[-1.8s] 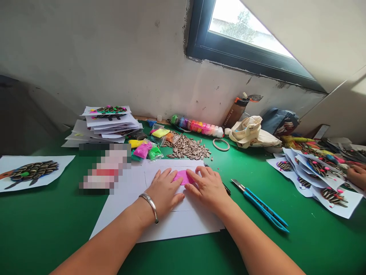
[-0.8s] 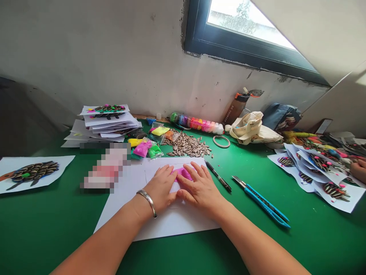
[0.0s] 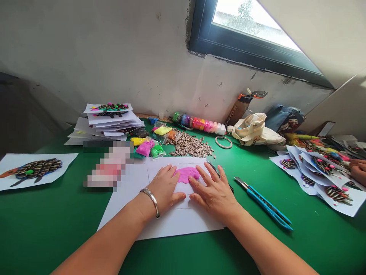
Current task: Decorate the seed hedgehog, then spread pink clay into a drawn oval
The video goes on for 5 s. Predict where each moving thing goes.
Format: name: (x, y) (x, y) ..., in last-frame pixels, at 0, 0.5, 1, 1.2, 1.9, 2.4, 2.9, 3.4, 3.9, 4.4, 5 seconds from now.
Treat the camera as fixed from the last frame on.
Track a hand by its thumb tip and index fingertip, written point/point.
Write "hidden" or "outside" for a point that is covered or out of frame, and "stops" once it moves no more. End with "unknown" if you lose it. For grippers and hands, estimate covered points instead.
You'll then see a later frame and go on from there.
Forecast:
right hand: (192, 195)/(189, 179) (198, 189)/(196, 175) (198, 187)/(198, 175) (194, 193)/(194, 181) (201, 183)/(199, 176) (198, 183)/(198, 174) (189, 186)/(189, 174) (198, 183)/(198, 174) (195, 180)/(195, 173) (189, 190)/(186, 178) (194, 185)/(194, 177)

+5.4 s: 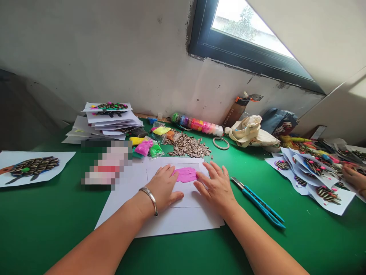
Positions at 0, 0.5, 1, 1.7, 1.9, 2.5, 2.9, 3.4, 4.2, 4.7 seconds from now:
right hand: (196, 182)/(195, 174) (193, 182)/(193, 173) (189, 183)/(189, 175) (198, 177)/(194, 171) (196, 177)/(193, 169) (196, 180)/(194, 169) (195, 181)/(193, 173) (194, 180)/(192, 170) (194, 180)/(192, 169) (189, 184)/(187, 172)

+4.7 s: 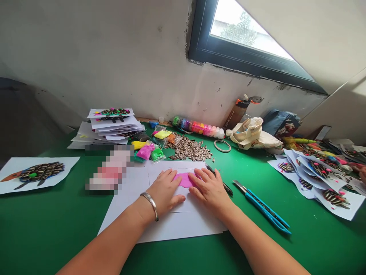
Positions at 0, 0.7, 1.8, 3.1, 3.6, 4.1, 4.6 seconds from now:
right hand: (192, 187)/(189, 175) (185, 187)/(186, 173) (181, 189)/(179, 177) (187, 192)/(184, 174) (183, 206)/(178, 186) (186, 189)/(185, 170) (184, 183)/(183, 176)

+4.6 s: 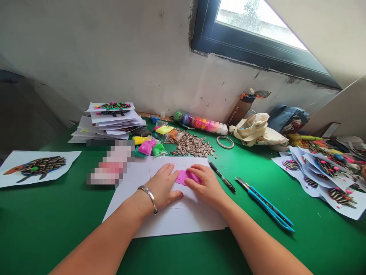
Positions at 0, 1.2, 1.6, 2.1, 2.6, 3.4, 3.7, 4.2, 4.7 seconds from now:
right hand: (185, 179)/(184, 172) (195, 182)/(192, 170) (199, 182)/(194, 169) (199, 181)/(194, 170) (202, 181)/(197, 167) (203, 179)/(201, 172) (202, 179)/(201, 173) (201, 180)/(200, 173) (209, 179)/(204, 175)

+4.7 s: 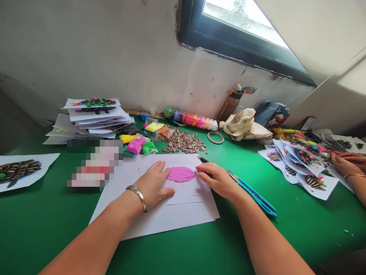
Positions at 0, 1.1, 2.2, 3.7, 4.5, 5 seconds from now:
pink clay piece: (181, 174) (179, 175) (176, 176) (175, 177) (172, 175) (170, 175)
right hand: (200, 175)/(195, 172) (186, 194)/(185, 175) (175, 200)/(172, 183) (173, 196)/(169, 179) (165, 195)/(163, 176) (162, 195)/(160, 176)

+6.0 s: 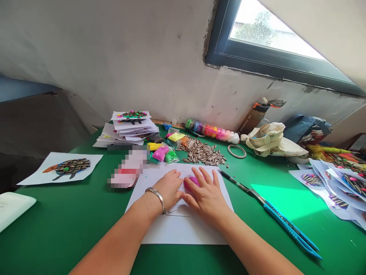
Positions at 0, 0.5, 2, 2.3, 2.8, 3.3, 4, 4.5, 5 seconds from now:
pink clay piece: (193, 183) (195, 185) (201, 186) stops
left hand: (183, 193)/(185, 184) (186, 195)/(183, 190) (195, 198)/(195, 180) (200, 206)/(200, 182) stops
right hand: (185, 195)/(187, 182) (190, 193)/(192, 180) (208, 191)/(207, 176) (214, 205)/(209, 185) (215, 210)/(211, 187) (217, 209)/(212, 188) (217, 207)/(212, 189) (218, 204)/(214, 192) (216, 197)/(213, 188)

